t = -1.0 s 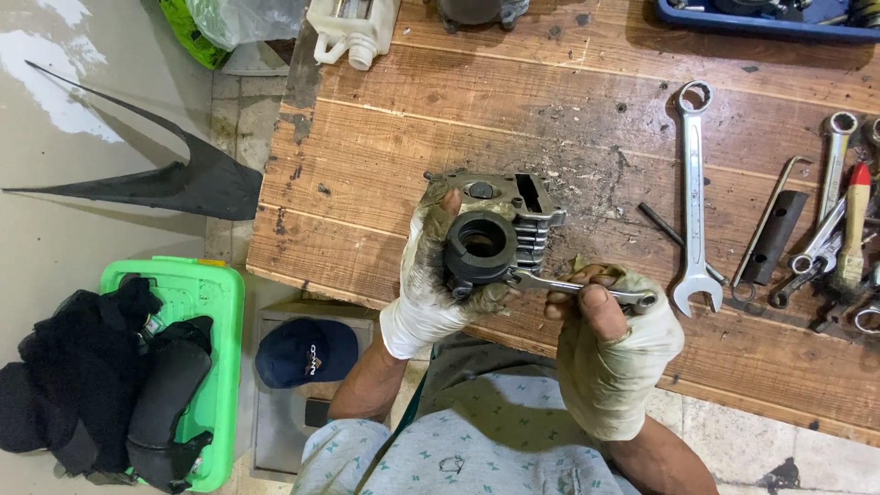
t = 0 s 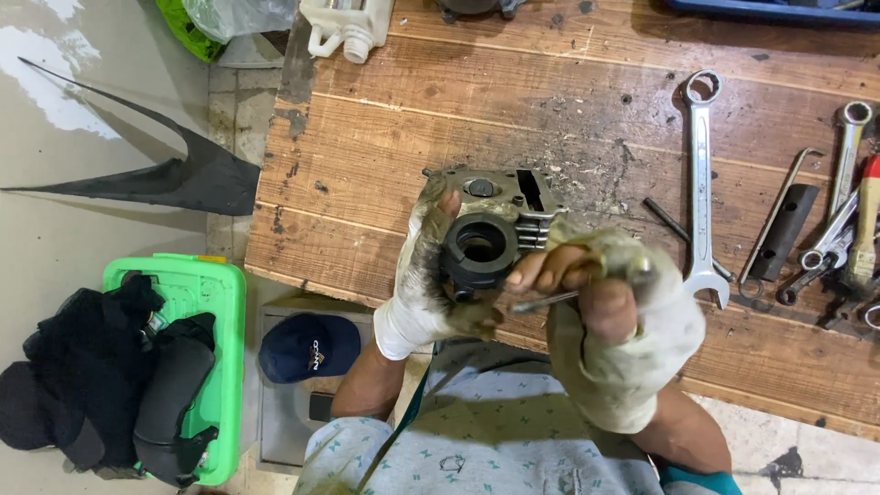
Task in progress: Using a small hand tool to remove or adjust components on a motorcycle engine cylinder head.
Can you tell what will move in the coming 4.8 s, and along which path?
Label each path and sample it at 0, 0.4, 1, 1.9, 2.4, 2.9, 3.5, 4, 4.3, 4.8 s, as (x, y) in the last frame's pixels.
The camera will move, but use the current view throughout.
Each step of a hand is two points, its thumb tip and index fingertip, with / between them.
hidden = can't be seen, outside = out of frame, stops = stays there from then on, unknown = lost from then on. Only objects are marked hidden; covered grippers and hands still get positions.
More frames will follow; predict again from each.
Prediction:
small silver combination wrench: (575, 293) (542, 303) (530, 336) (540, 334) (538, 335) (542, 332) (539, 338) (543, 335) (537, 339) (546, 335)
left hand: (499, 321)/(443, 205) (467, 295)/(458, 198) (464, 296)/(459, 202) (463, 297)/(460, 201) (462, 296)/(454, 201) (462, 290)/(444, 205) (465, 281)/(454, 210) (474, 288)/(456, 208) stops
right hand: (607, 289)/(565, 285) (511, 296)/(533, 280) (510, 296)/(526, 284) (505, 291)/(527, 285) (504, 289)/(527, 291) (502, 288)/(528, 288) (504, 291)/(523, 288) (506, 287)/(530, 287) (507, 297)/(521, 286) (506, 292)/(533, 288)

